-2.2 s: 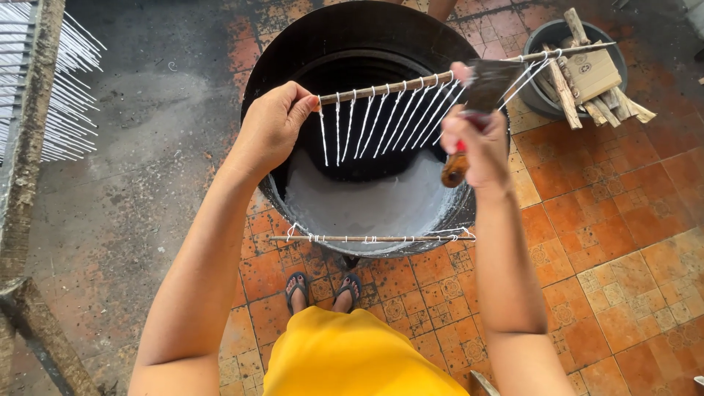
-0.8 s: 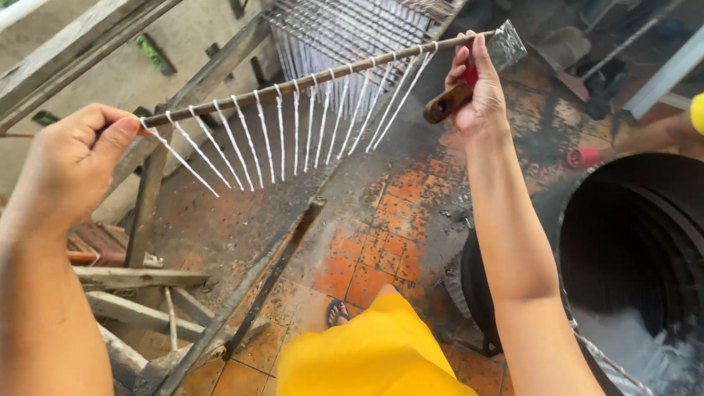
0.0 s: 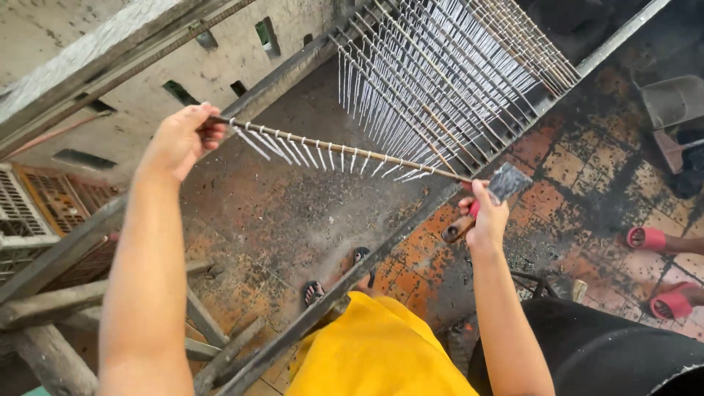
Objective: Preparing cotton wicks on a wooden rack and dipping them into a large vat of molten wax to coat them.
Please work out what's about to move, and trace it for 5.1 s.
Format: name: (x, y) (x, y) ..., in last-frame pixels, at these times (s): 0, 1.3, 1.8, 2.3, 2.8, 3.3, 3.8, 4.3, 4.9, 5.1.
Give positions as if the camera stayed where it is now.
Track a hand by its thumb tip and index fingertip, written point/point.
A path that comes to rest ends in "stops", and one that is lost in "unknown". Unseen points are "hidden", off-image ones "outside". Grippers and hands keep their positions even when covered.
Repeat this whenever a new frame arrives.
wooden rod with white wicks: (343, 150) (381, 132) (381, 127) (385, 118) (385, 118) (385, 118) (385, 118) hidden hidden hidden
scraper with red and wooden handle: (484, 202) (463, 208) (464, 209) (456, 209) (352, 201) (441, 342) outside outside outside outside
left hand: (206, 107)/(217, 115) (300, 48)/(312, 43) (306, 49)/(316, 39) (388, 172)/(393, 172) (361, 214)/(359, 221) (434, 356)/(425, 367) outside outside outside outside
right hand: (475, 184)/(478, 184) (452, 194)/(452, 197) (456, 195)/(455, 198) (470, 194)/(449, 195) (404, 205)/(397, 199) (446, 351)/(428, 333) outside outside outside outside

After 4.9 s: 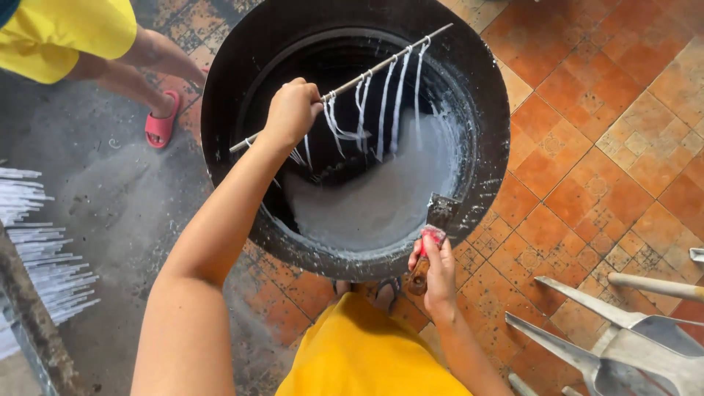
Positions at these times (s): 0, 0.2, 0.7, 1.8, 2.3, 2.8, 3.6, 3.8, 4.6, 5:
wooden rod with white wicks: (343, 87) (337, 89) (351, 135) (347, 127) (350, 134) (350, 136) (343, 86) (346, 91) (357, 145) (365, 149)
scraper with red and wooden handle: (430, 242) (422, 231) (417, 215) (411, 228) (410, 231) (406, 233) (441, 122) (427, 77) (431, 137) (438, 139)
left hand: (319, 108)/(316, 105) (317, 101)/(310, 99) (340, 141)/(337, 141) (328, 135)/(323, 137) (331, 141)/(327, 143) (331, 143)/(328, 144) (317, 103)/(314, 101) (317, 111)/(313, 111) (358, 162)/(357, 153) (371, 165)/(372, 159)
right hand: (428, 237)/(422, 233) (415, 231)/(413, 229) (408, 217)/(406, 222) (400, 227)/(402, 227) (399, 229)/(402, 228) (398, 230)/(399, 231) (422, 124)/(417, 111) (424, 90)/(424, 63) (422, 157)/(429, 153) (435, 160)/(441, 150)

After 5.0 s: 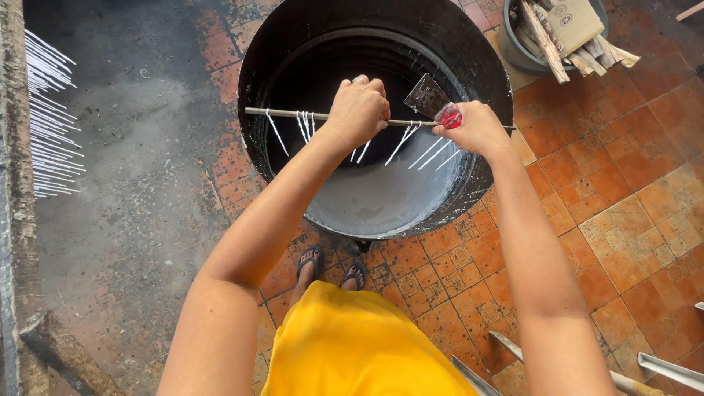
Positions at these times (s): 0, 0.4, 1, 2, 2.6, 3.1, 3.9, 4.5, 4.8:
wooden rod with white wicks: (380, 121) (380, 125) (386, 124) (392, 123) (391, 123) (386, 121) (394, 122) (395, 125) (402, 127)
scraper with red and wooden handle: (447, 114) (449, 117) (454, 114) (459, 114) (458, 114) (457, 112) (454, 104) (436, 111) (401, 118)
left hand: (382, 125)/(386, 118) (391, 122)/(390, 112) (337, 126)/(336, 121) (341, 123)/(344, 116) (326, 117)/(330, 122) (280, 123)/(282, 118) (287, 123)/(290, 127) (287, 126)/(290, 129) (293, 127)/(296, 130)
right hand: (438, 132)/(446, 127) (439, 135)/(447, 130) (441, 130)/(448, 130) (447, 136)/(458, 120) (444, 129)/(453, 128) (444, 129)/(452, 127) (443, 125)/(452, 109) (424, 128)/(432, 118) (392, 137)/(399, 124)

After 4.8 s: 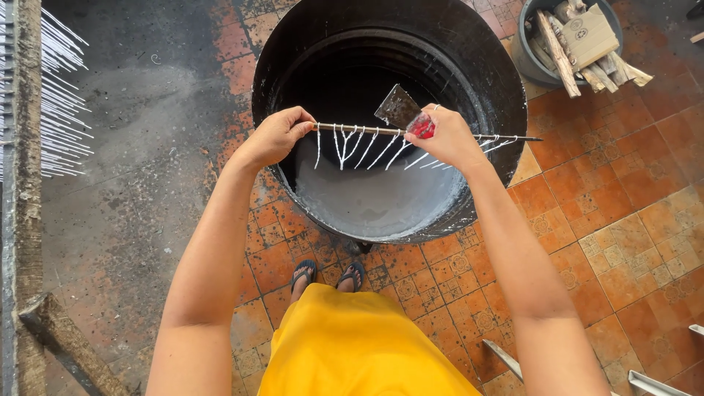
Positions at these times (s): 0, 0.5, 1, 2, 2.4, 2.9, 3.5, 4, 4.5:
wooden rod with white wicks: (420, 133) (426, 131) (432, 120) (432, 117) (430, 117) (433, 90) (435, 80) (426, 83) (429, 74)
scraper with red and wooden handle: (419, 124) (473, 114) (523, 150) (501, 164) (477, 158) (447, 162) (457, 132) (419, 152) (420, 160)
left hand: (311, 126)/(314, 130) (312, 125)/(315, 129) (305, 117)/(309, 122) (302, 118)/(305, 124) (298, 119)/(302, 125) (286, 98)/(291, 105) (286, 100)/(291, 105) (280, 102)/(286, 106) (280, 104)/(286, 108)
right hand: (409, 143)/(417, 130) (444, 124)/(460, 121) (496, 147)/(509, 118) (495, 170)/(497, 162) (473, 162)/(478, 160) (445, 170)/(451, 172) (453, 144)/(455, 138) (417, 161)/(424, 162) (418, 169)/(424, 170)

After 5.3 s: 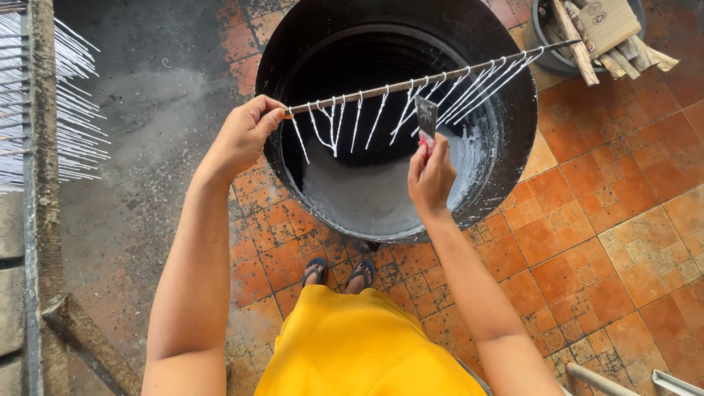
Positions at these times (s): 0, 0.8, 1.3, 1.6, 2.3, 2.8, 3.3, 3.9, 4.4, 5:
wooden rod with white wicks: (431, 78) (441, 65) (439, 61) (448, 65) (459, 54) (476, 52) (483, 61) (491, 65) (483, 74) (483, 95)
scraper with red and wooden handle: (427, 139) (398, 164) (377, 146) (364, 140) (366, 173) (367, 165) (401, 153) (372, 161) (399, 208) (439, 93)
left hand: (281, 114)/(288, 120) (288, 100)/(294, 107) (292, 97)/(299, 102) (296, 101)/(303, 107) (303, 90)/(313, 100) (318, 86)/(327, 96) (322, 94)/(331, 101) (326, 95)/(335, 102) (325, 98)/(333, 105) (330, 110)/(337, 118)
right hand: (422, 147)/(428, 136) (400, 171)/(406, 173) (377, 158)/(378, 147) (366, 151)/(369, 145) (371, 182)/(373, 186) (368, 173)/(373, 174) (400, 162)/(400, 149) (374, 170)/(378, 167) (400, 233)/(406, 224) (421, 104)/(419, 94)

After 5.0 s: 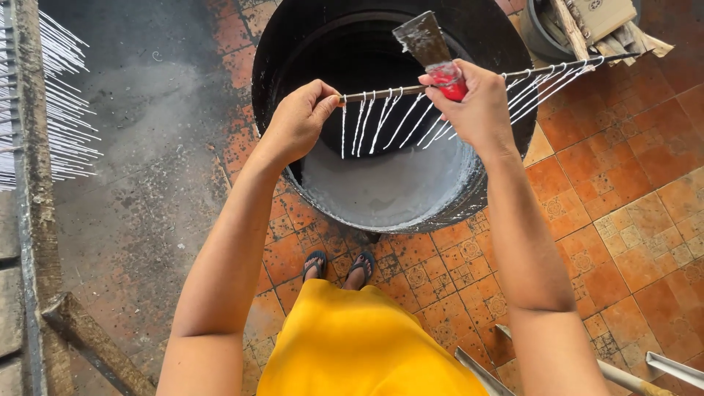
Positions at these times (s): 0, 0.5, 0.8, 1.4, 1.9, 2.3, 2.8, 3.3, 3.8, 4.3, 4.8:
wooden rod with white wicks: (489, 78) (488, 80) (491, 77) (511, 67) (518, 58) (516, 55) (511, 45) (286, 23) outside outside outside
scraper with red and wooden handle: (444, 77) (422, 86) (456, 135) (400, 151) (390, 169) (412, 165) (407, 166) (494, 31) outside outside outside
left hand: (333, 98)/(340, 105) (335, 98)/(340, 107) (333, 97)/(340, 104) (338, 97)/(345, 105) (339, 89)/(346, 97) (334, 87)/(341, 95) (322, 87)/(332, 98) (76, 125)/(97, 130) outside outside outside
right hand: (426, 90)/(424, 79) (404, 97)/(408, 89) (448, 128)/(440, 131) (398, 155)/(405, 159) (388, 174)/(398, 180) (409, 168)/(413, 175) (392, 163)/(404, 163) (453, 28)/outside outside outside outside

